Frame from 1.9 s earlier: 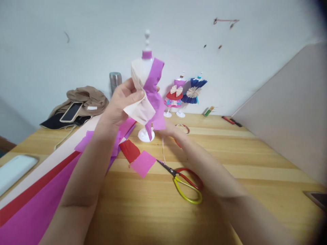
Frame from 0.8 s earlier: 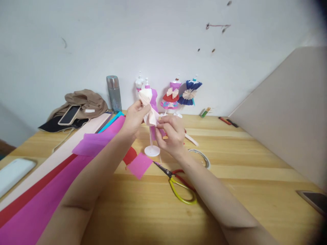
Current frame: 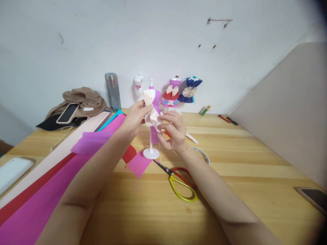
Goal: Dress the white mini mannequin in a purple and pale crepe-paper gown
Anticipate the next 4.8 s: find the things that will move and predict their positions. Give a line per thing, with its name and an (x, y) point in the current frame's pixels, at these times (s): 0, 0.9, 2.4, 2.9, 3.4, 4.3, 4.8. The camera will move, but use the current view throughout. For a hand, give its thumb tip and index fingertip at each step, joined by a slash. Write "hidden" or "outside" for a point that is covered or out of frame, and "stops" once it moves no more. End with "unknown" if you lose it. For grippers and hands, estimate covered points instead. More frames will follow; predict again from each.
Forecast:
white mini mannequin in purple and pale crepe-paper gown: (152, 116) (152, 112) (150, 114) (151, 116) (151, 118) (143, 109) (140, 117)
left hand: (154, 106)/(155, 104) (154, 107)/(156, 105) (152, 107)/(153, 105) (154, 108)/(155, 106) (154, 109)/(155, 108) (138, 97)/(142, 97) (138, 98)/(145, 96)
right hand: (158, 132)/(157, 129) (155, 124)/(160, 111) (164, 117)/(163, 119) (157, 121)/(160, 118) (155, 129)/(151, 127) (165, 119)/(173, 128) (182, 182)/(171, 175)

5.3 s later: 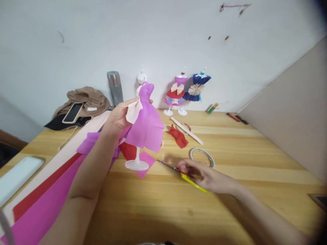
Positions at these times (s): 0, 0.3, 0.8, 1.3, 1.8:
white mini mannequin in purple and pale crepe-paper gown: (142, 119) (142, 121) (151, 125) (154, 127) (156, 127)
scissors with yellow and red handles: (183, 175) (198, 159) (197, 155) (193, 154) (188, 154)
left hand: (139, 99)/(149, 95) (141, 99)/(152, 94) (149, 105)/(158, 104) (155, 106)/(165, 104) (157, 107)/(167, 105)
right hand: (182, 177)/(177, 171) (209, 182)/(182, 154) (208, 174)/(180, 154) (195, 172)/(179, 154) (184, 170)/(177, 155)

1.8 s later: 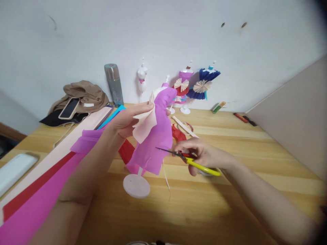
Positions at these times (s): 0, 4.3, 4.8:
white mini mannequin in purple and pale crepe-paper gown: (154, 129) hidden (164, 128)
scissors with yellow and red handles: (189, 160) (195, 163) (195, 163)
right hand: (183, 178)/(177, 160) (188, 176)/(182, 167) (185, 175)/(182, 164)

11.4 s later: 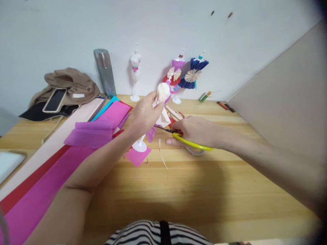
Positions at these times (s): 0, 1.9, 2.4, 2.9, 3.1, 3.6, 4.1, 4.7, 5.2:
white mini mannequin in purple and pale crepe-paper gown: (157, 110) hidden (165, 118) (165, 118) (161, 110) (150, 100) (165, 105) (163, 111) (159, 111)
scissors with yellow and red handles: (179, 136) (191, 136) (187, 135) (185, 137) (190, 150) (178, 157) (164, 162) stops
right hand: (165, 140)/(183, 139) (176, 143)/(184, 140) (174, 143)/(189, 138) (174, 147)/(188, 141) (181, 162)/(190, 154) (177, 157)/(166, 145) (174, 141)/(169, 139) (164, 112)/(168, 105) (152, 123)/(165, 102)

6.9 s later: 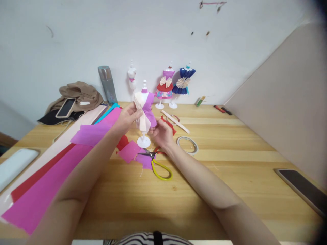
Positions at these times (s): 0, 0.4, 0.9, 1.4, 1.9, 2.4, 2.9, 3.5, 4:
white mini mannequin in purple and pale crepe-paper gown: (144, 113) (146, 114) (149, 114) (149, 115) stops
left hand: (143, 112)/(144, 107) (144, 113)/(146, 107) (149, 114)/(151, 110) (149, 114)/(151, 110) (150, 115)/(152, 111) (151, 115)/(154, 109) (150, 114)/(154, 107) (151, 114)/(154, 108) (152, 128)/(154, 103)
right hand: (156, 120)/(155, 120) (154, 121)/(155, 121) (154, 120)/(154, 113) (158, 119)/(157, 113) (156, 116)/(157, 113) (154, 116)/(158, 115) (154, 113)/(155, 111) (149, 115)/(152, 111) (151, 115)/(153, 111)

